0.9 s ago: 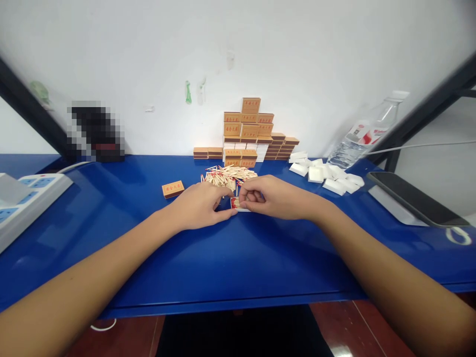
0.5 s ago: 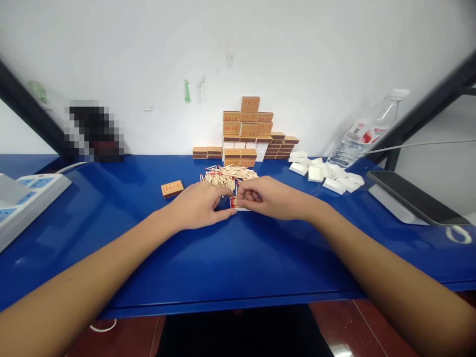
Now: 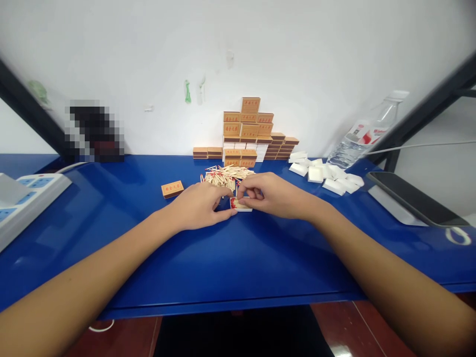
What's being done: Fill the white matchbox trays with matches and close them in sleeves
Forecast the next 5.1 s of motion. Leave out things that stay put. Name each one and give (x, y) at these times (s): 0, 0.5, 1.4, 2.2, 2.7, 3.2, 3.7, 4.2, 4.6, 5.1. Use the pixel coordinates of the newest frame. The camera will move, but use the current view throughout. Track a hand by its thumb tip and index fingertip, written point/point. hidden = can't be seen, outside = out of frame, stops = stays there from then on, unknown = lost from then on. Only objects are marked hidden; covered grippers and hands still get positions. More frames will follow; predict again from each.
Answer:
white matchbox tray with matches: (240, 204) (240, 204) (240, 204) (240, 204) (239, 191) (234, 180) (232, 177) (229, 181) hidden hidden
orange matchbox sleeve: (292, 140) (292, 140) (292, 140) (292, 140) (290, 134) (270, 159) (257, 168) (245, 176) (242, 186) (243, 183)
left hand: (234, 211)/(230, 203) (235, 212)/(229, 204) (236, 211)/(231, 202) (235, 206)/(233, 197) (233, 199)/(231, 190) (229, 190)/(225, 181) (230, 186)/(228, 172) (232, 190)/(232, 173) (237, 203)/(238, 183) (239, 195)/(240, 176)
right hand: (242, 202)/(243, 205) (250, 203)/(250, 206) (272, 167)/(277, 170) (303, 134)/(307, 143) (285, 138)/(296, 143) (273, 150)/(281, 166) (258, 166)/(269, 182) (250, 173)/(254, 176) (246, 182)/(232, 177) (246, 183)/(237, 168)

